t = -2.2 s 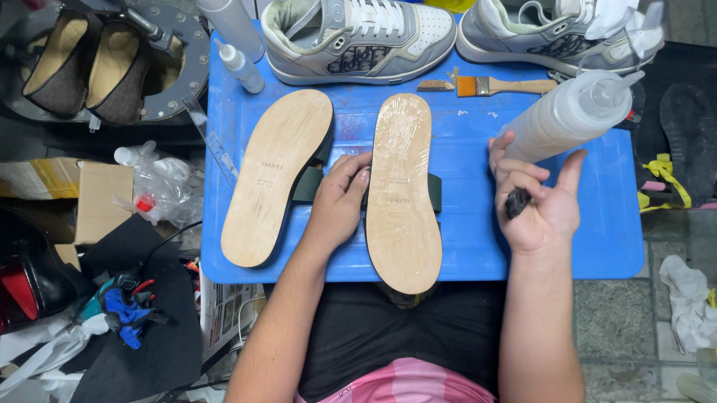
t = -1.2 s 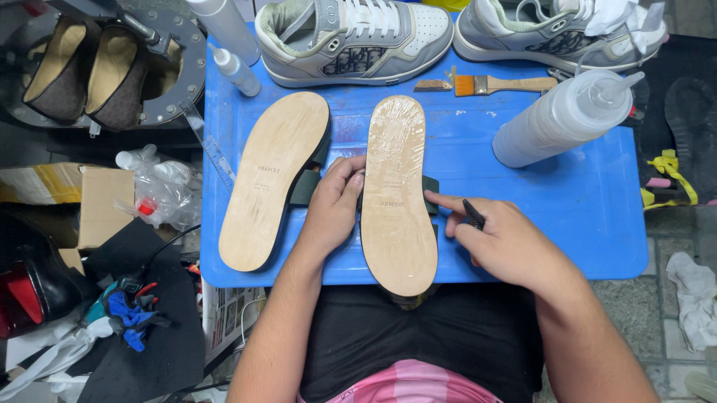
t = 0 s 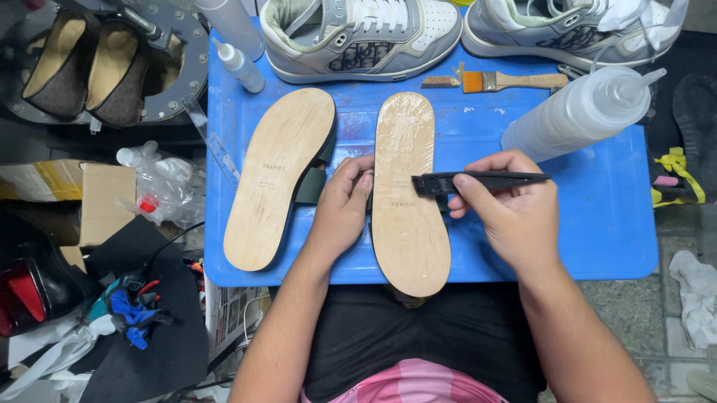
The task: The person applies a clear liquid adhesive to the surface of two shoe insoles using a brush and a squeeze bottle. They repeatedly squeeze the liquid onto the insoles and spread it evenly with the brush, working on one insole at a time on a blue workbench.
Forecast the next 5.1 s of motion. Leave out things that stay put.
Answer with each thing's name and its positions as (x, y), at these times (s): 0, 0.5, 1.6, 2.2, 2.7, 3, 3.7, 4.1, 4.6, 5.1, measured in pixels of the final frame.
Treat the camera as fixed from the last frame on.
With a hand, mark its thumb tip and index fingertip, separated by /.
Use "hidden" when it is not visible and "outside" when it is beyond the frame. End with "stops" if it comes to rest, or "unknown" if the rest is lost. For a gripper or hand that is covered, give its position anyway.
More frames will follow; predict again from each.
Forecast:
tan-soled sandal with green strap: (408, 195) (408, 195) (405, 194) (408, 183) (409, 186) (413, 186) (408, 188) (405, 187) (396, 184) (393, 185)
black brush: (479, 181) (499, 176) (506, 213) (524, 250) (537, 221) (545, 213) (572, 223) (611, 231) (575, 268) (584, 228)
left hand: (371, 176)/(381, 161) (371, 177)/(381, 164) (366, 176)/(378, 162) (367, 189)/(376, 168) (371, 190)/(379, 175) (371, 192)/(379, 174) (365, 195)/(367, 171) (363, 194)/(362, 169) (357, 200)/(352, 174) (357, 205)/(350, 179)
right hand: (460, 179)/(467, 173) (476, 173)/(485, 167) (483, 213)/(491, 204) (499, 238)/(513, 223) (511, 217)/(523, 201) (519, 207)/(533, 193) (549, 218)/(558, 209) (574, 220)/(589, 210) (543, 255)/(565, 243) (573, 221)/(578, 213)

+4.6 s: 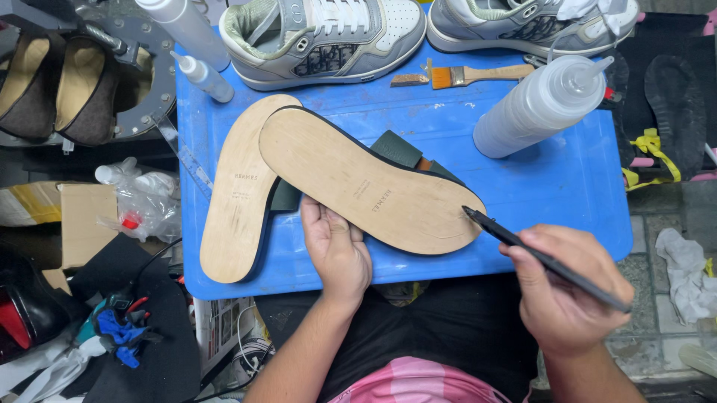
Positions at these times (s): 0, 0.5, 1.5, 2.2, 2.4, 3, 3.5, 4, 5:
tan-soled sandal with green strap: (370, 186) (366, 187) (423, 213) (428, 217) (426, 219) (422, 221) (419, 221) (413, 219) (422, 218)
black brush: (543, 259) (553, 217) (574, 206) (608, 194) (570, 197) (575, 194) (563, 189) (571, 199) (584, 203)
left hand: (332, 205)/(325, 178) (331, 210)/(323, 184) (382, 296)/(364, 244) (438, 263)/(462, 171) (437, 263)/(462, 177) (435, 268)/(453, 180) (432, 269)/(449, 179) (435, 263)/(430, 172) (458, 251)/(414, 171)
right hand: (513, 248)/(531, 235) (542, 211)/(546, 203) (593, 203)/(575, 194) (591, 194)/(590, 182) (554, 200)/(558, 184) (551, 193)/(555, 178) (537, 186)/(543, 173) (559, 192)/(564, 187) (566, 194)/(584, 195)

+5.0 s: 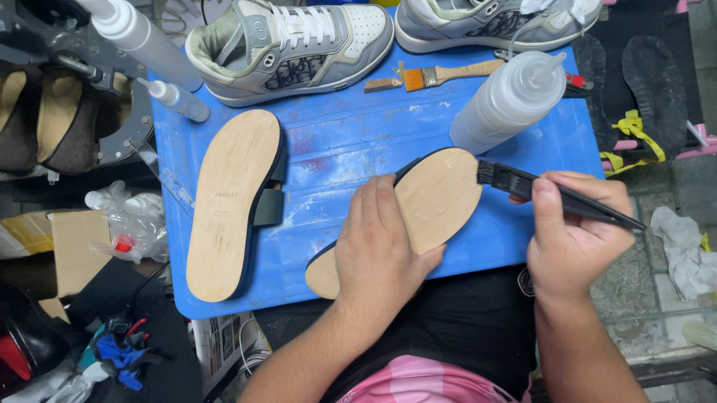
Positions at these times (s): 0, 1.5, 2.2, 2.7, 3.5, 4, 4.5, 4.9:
tan-soled sandal with green strap: (400, 221) (399, 195) (393, 207) (394, 209) stops
black brush: (558, 195) (514, 198) (468, 217) (437, 215) (447, 245) (427, 249) (489, 237) (431, 251)
left hand: (440, 251)/(387, 174) (448, 213)/(358, 154) (387, 253)/(358, 150) (381, 266)/(382, 150) (364, 265)/(293, 188) (363, 269)/(293, 192) (360, 267)/(291, 200) (364, 270)/(299, 190)
right hand: (540, 187)/(557, 187) (493, 190)/(510, 190) (461, 215)/(447, 193) (455, 232)/(430, 208) (445, 250)/(428, 231) (432, 253)/(421, 236) (476, 228)/(479, 211) (425, 253)/(415, 232)

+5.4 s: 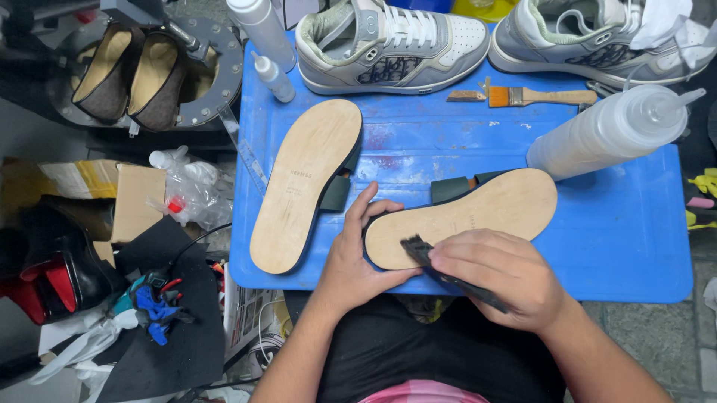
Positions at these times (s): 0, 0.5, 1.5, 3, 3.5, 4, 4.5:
tan-soled sandal with green strap: (463, 222) (463, 226) (448, 215) stops
large translucent squeeze bottle: (607, 133) (607, 133) (607, 133) (504, 224) (480, 214) (482, 210) (612, 184)
black brush: (454, 274) (592, 247) (588, 261) (555, 275) (521, 261) (521, 258) (646, 240)
left hand: (420, 272)/(373, 180) (416, 270)/(374, 181) (408, 261)/(358, 181) (408, 263)/(352, 181) stops
right hand: (447, 278)/(435, 251) (573, 241)/(583, 228) (659, 221)/(589, 211) (472, 253)/(495, 192) (450, 245)/(468, 203) (450, 243)/(470, 200) (561, 200)/(610, 168)

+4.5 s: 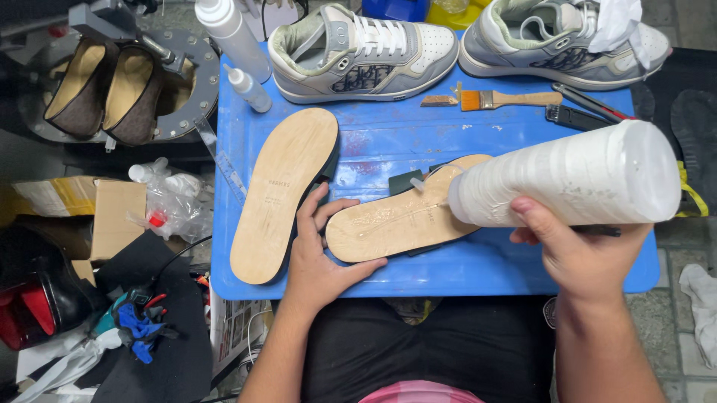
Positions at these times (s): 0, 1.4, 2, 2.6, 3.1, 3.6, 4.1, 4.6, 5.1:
tan-soled sandal with green strap: (417, 215) (422, 211) (428, 209) stops
large translucent squeeze bottle: (562, 179) (615, 143) (624, 142) stops
black brush: (597, 231) (566, 210) (563, 235) (491, 189) (429, 250) (437, 242) (495, 211) (420, 264) (456, 252)
left hand: (385, 262)/(321, 185) (389, 259)/(339, 191) (403, 262)/(345, 210) stops
right hand: (520, 196)/(563, 164) (635, 149)/(542, 148) (630, 193)/(573, 180) (480, 188)/(492, 174) (415, 253)/(417, 247) (427, 242)/(438, 233) (480, 210)/(484, 207) (414, 267)/(418, 256) (447, 252)/(458, 241)

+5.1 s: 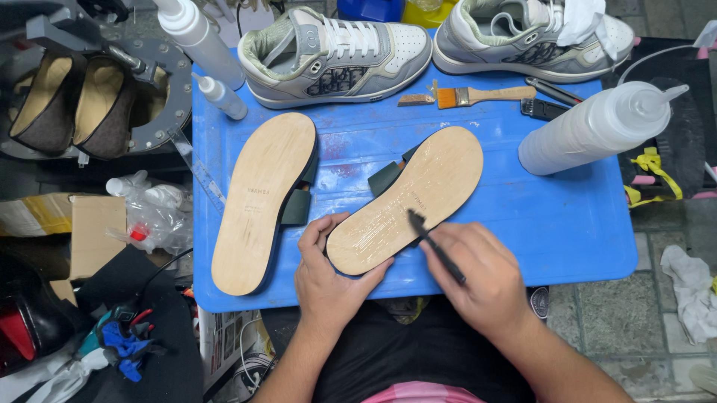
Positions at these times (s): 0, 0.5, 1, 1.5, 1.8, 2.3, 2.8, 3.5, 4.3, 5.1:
black brush: (436, 246) (454, 221) (395, 237) (418, 219) (499, 172) (441, 231) (437, 242) (376, 278) (405, 248) (404, 241)
right hand: (427, 247)/(436, 235) (438, 224)/(440, 217) (391, 240)/(392, 233) (419, 221)/(417, 218) (483, 172)/(490, 170) (435, 235)/(437, 225) (433, 249)/(442, 234) (376, 283)/(377, 258) (421, 257)/(389, 239) (433, 248)/(387, 239)

